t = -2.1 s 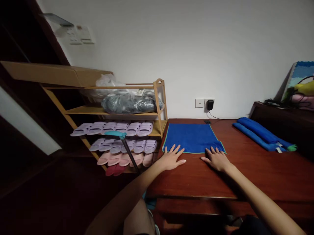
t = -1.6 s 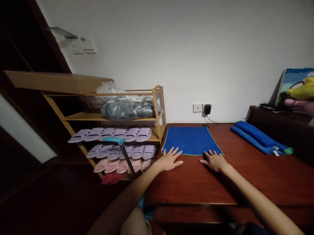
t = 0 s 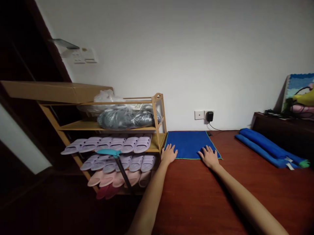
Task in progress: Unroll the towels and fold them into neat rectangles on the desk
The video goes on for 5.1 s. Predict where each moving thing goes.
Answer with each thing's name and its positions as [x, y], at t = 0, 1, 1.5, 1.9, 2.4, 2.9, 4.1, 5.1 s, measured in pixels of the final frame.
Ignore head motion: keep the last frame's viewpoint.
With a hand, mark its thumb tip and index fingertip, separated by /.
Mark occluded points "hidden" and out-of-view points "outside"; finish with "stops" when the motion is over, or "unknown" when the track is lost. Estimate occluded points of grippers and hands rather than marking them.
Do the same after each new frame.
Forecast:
long royal blue towel: [265, 144] [265, 144] [264, 154] [271, 150] [223, 185] [224, 187] [206, 197] [197, 192]
left hand: [177, 150]/[175, 146] [182, 156]/[180, 147] [182, 157]/[180, 149] [180, 156]/[178, 148] [181, 157]/[181, 150] [191, 163]/[192, 157] [167, 217]/[182, 206] [172, 192]/[186, 184]
right hand: [200, 152]/[203, 148] [253, 165]/[260, 166] [272, 167]/[279, 164] [279, 149]/[281, 149] [231, 228]/[222, 208] [264, 181]/[261, 171] [236, 199]/[228, 184] [214, 197]/[204, 180]

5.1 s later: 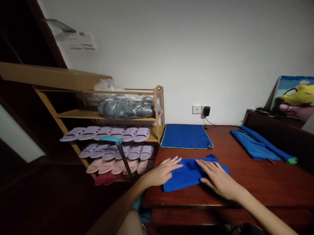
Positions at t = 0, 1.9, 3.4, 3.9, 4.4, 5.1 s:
long royal blue towel: [192, 173] [203, 187] [196, 179] [197, 179] [197, 179] [203, 180]
left hand: [170, 174]/[183, 167] [189, 154]/[187, 153] [186, 161]/[184, 152] [169, 151]/[169, 146] [171, 152]/[171, 149] [187, 169]/[185, 156]
right hand: [206, 176]/[198, 163] [205, 164]/[208, 155] [222, 183]/[215, 166] [219, 182]/[212, 165] [219, 175]/[216, 163] [222, 159]/[220, 149]

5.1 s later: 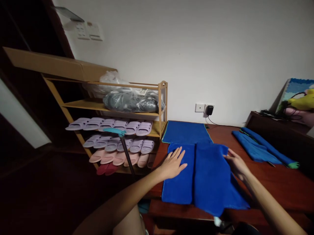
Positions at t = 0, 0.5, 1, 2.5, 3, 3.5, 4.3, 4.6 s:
long royal blue towel: [202, 176] [218, 180] [212, 182] [219, 179] [215, 174] [212, 169] stops
left hand: [187, 164]/[186, 152] [177, 174]/[177, 160] [162, 168]/[166, 158] [161, 145]/[157, 145] unknown
right hand: [222, 157]/[221, 148] [270, 160]/[265, 157] [272, 165]/[274, 165] [280, 164]/[284, 163] unknown

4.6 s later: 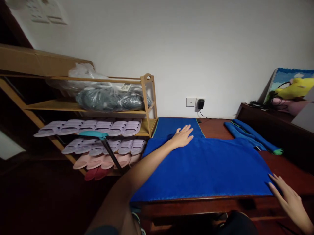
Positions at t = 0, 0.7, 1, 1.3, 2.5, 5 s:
left hand: [193, 138]/[193, 131] [214, 156]/[213, 147] [214, 156]/[213, 147] unknown
right hand: [271, 189]/[269, 177] [267, 176]/[268, 170] [282, 175]/[284, 171] [274, 176]/[275, 176] [242, 149]/[241, 142] unknown

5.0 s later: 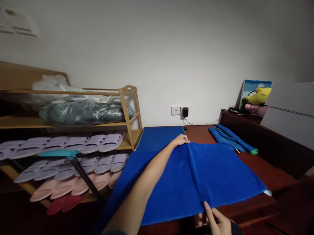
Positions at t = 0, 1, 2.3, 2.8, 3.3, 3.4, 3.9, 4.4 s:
long royal blue towel: [191, 178] [187, 156] [180, 142] [179, 153] [177, 203] [170, 208] [172, 187] [175, 181]
left hand: [191, 142]/[188, 143] [149, 113]/[150, 109] [121, 105]/[122, 102] [72, 108]/[82, 109] unknown

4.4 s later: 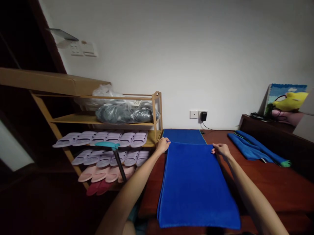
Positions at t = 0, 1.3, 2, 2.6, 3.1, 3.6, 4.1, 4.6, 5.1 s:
blue towel with green trim: [184, 137] [184, 137] [184, 137] [184, 137] [183, 151] [185, 159] [188, 159] stops
long royal blue towel: [195, 183] [195, 181] [194, 183] [195, 185] [196, 194] [193, 203] [197, 203] [199, 206] [205, 201]
left hand: [170, 143]/[170, 143] [182, 158]/[180, 151] unknown
right hand: [212, 144]/[213, 149] [199, 157]/[202, 149] [199, 157]/[202, 149] [199, 158]/[202, 150] [205, 178]/[207, 164] [216, 197]/[213, 179] [218, 179]/[216, 173] [224, 181]/[225, 182] [250, 184]/[246, 177]

